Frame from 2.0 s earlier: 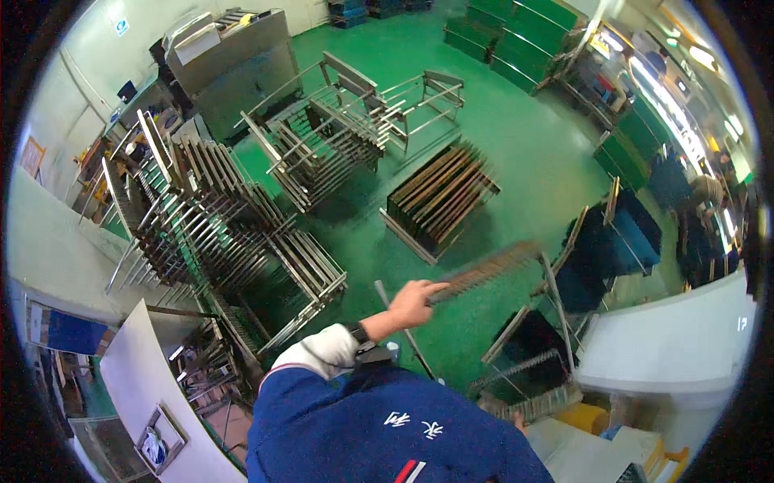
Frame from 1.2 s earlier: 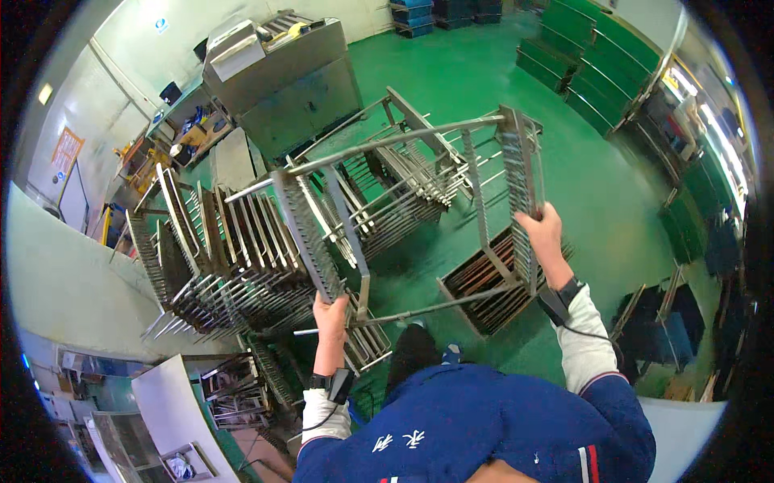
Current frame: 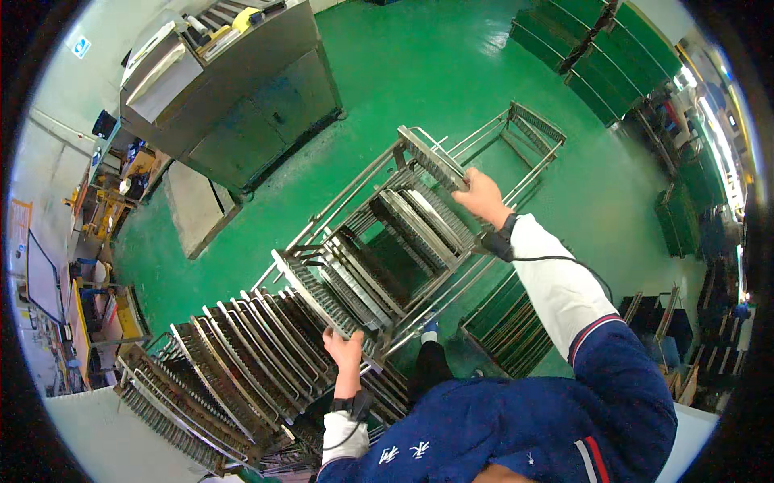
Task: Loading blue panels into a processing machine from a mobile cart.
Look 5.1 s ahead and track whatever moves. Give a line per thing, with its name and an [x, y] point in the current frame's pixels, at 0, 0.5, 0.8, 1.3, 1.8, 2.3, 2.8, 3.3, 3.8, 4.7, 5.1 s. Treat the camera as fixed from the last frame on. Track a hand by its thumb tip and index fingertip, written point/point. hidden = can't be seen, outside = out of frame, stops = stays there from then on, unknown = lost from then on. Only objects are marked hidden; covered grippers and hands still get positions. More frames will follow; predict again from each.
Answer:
empty metal slotted rack: [377, 239] [380, 232] [395, 227] [395, 235] [381, 239] [426, 235] stops
left hand: [358, 335]/[345, 328] [346, 330]/[327, 320] [346, 318]/[324, 309] [333, 324]/[309, 316] [343, 307]/[332, 297] [513, 374]/[510, 368] [566, 396]/[560, 392] [588, 390]/[583, 388] [584, 412]/[571, 412] [571, 401]/[555, 403] [590, 397]/[581, 401]
right hand: [458, 192]/[468, 183] [453, 193]/[462, 179] [458, 182]/[468, 167] [455, 207]/[467, 179] [561, 363]/[559, 366] outside [500, 480]/outside [580, 464]/[573, 467] [590, 449]/[585, 452] [585, 448]/[580, 446] [579, 457]/[580, 452]

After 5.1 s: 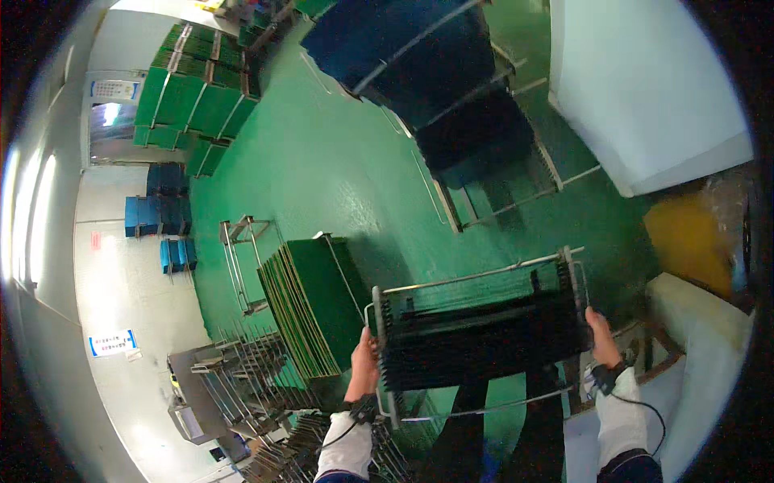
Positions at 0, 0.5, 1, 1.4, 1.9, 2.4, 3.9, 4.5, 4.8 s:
metal rack of blue panels: [480, 336] [458, 425] outside outside outside outside outside stops
left hand: [366, 331]/[375, 341] [319, 337]/[333, 342] [528, 400]/[526, 389] [658, 400]/[644, 400] [645, 398]/[637, 387] [578, 427]/[574, 403] [583, 423]/[577, 389] [559, 442]/[557, 414] [520, 459]/[515, 435]
right hand: [587, 327]/[586, 312] [622, 428]/[606, 416] outside outside outside outside outside outside outside

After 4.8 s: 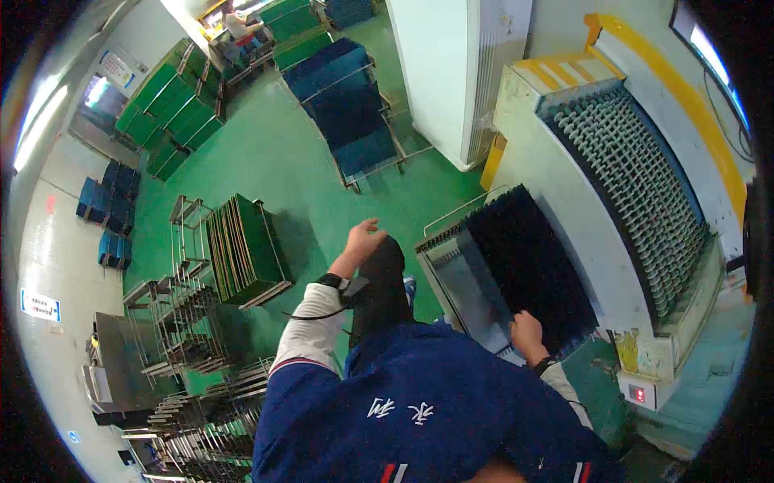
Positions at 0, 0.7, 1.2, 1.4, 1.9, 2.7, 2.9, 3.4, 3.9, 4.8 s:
blue panel: hidden hidden [534, 262] [589, 239] [570, 225] [576, 191] [593, 192] [608, 157] [617, 155] [633, 143]
blue panel: hidden hidden hidden hidden hidden [638, 270] [640, 277] [660, 251] [667, 249] [681, 229]
left hand: [387, 234]/[379, 219] [420, 198]/[416, 187] [466, 237]/[458, 234] [490, 261]/[486, 257] [485, 221]/[485, 224] [493, 208]/[495, 208] [498, 195]/[499, 192] [530, 148]/[531, 148] [543, 143]/[541, 149] [604, 195]/[607, 170]
right hand: [512, 325]/[517, 325] [515, 321]/[519, 323] [577, 327]/[587, 326] [617, 308]/[619, 310] [613, 262]/[600, 264] [625, 329]/[622, 319] [601, 350]/[598, 340] [633, 340]/[629, 333] [644, 329]/[636, 325] [639, 259]/[658, 255]

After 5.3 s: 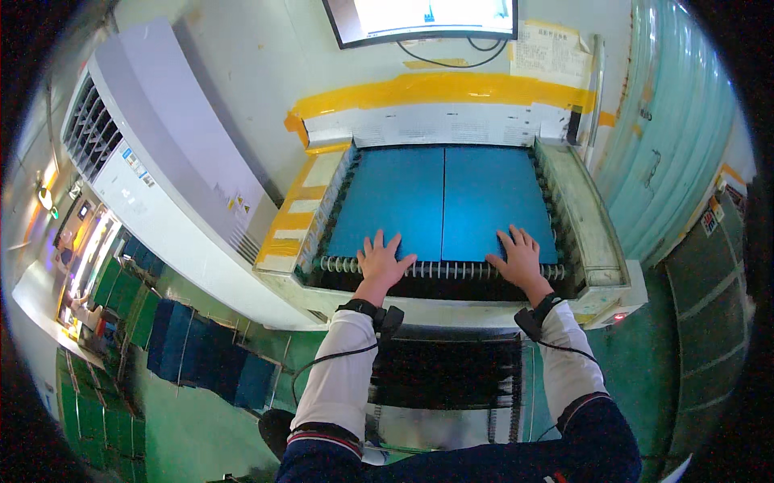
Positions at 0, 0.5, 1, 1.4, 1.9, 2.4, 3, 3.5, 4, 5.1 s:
blue panel: [391, 200] [400, 171] stops
blue panel: [496, 202] [497, 199] [492, 195] [489, 182] stops
left hand: [414, 258]/[397, 235] [410, 268]/[398, 244] [271, 387]/[264, 384] [277, 413]/[272, 415] [278, 412]/[272, 414] [278, 410]/[273, 411] [288, 413]/[281, 413] [288, 412]/[283, 414] [288, 411]/[283, 414] [279, 398]/[275, 403]
right hand: [490, 258]/[502, 231] [491, 253]/[503, 227] [488, 244]/[498, 219] [457, 293]/[459, 269] [457, 430]/[442, 407] [455, 426]/[445, 406] [461, 408]/[456, 392] [466, 396]/[469, 391] stops

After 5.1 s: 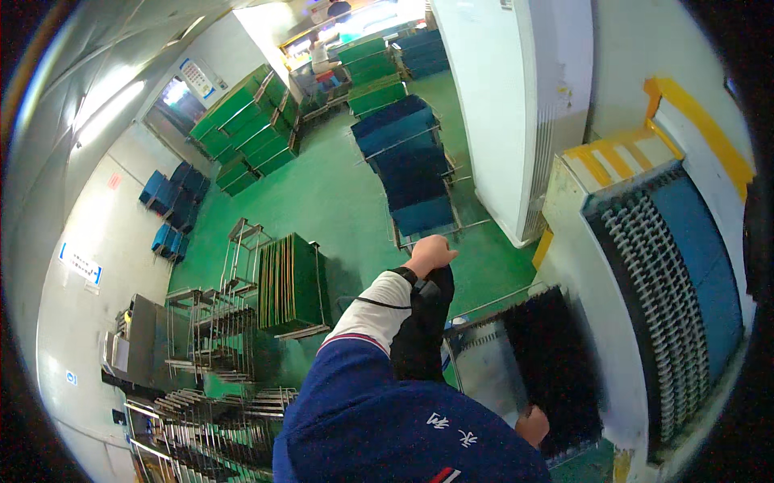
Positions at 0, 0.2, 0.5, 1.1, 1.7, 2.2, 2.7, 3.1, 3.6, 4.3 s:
blue panel: hidden hidden hidden [518, 365] [548, 368] [598, 338] [603, 334] [621, 335] [621, 305] [638, 277]
blue panel: hidden hidden hidden hidden hidden hidden hidden hidden [650, 389] [670, 391]
left hand: [454, 255]/[444, 254] [458, 253]/[448, 251] [454, 254]/[444, 252] [455, 260]/[447, 259] [456, 258]/[448, 258] [472, 293]/[472, 290] [499, 315]/[497, 312] [523, 314]/[522, 315] [526, 273]/[527, 274] [541, 269]/[543, 267]
right hand: [528, 412]/[532, 413] [531, 414]/[536, 414] [529, 417]/[535, 415] [534, 410]/[542, 410] [575, 424]/[589, 419] [608, 397]/[606, 390] [601, 388]/[593, 378] [576, 422]/[567, 413] [606, 455]/[603, 443] [604, 449]/[601, 441]

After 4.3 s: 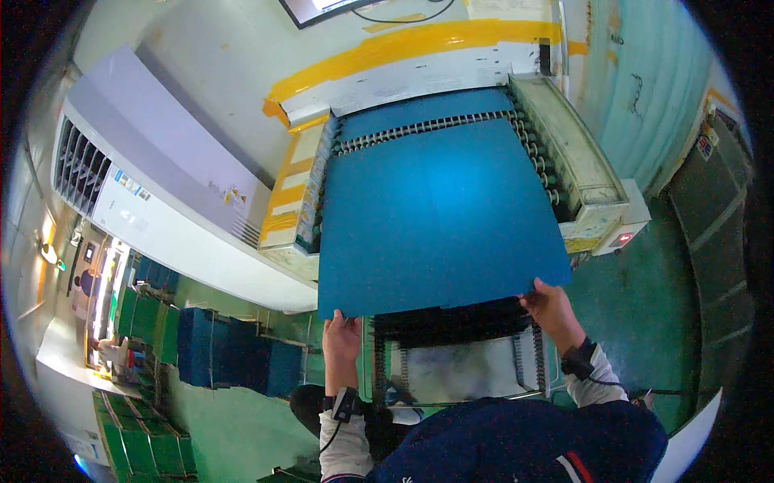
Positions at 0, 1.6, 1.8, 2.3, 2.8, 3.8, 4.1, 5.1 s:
blue panel: [377, 223] [380, 200] [380, 197] [368, 203] stops
blue panel: [496, 208] [491, 185] [492, 182] [464, 195] stops
left hand: [338, 312]/[338, 308] [342, 278]/[340, 277] [342, 275]/[341, 273] [325, 321]/[330, 318] [283, 367]/[283, 365] [301, 379]/[299, 381] [301, 378]/[299, 380] [310, 380]/[309, 382]
right hand: [540, 278]/[529, 281] [539, 252]/[534, 255] [539, 249]/[534, 252] [526, 257]/[516, 264] [472, 360]/[465, 341] [485, 354]/[469, 342] [482, 353]/[473, 341] [493, 336]/[498, 330]

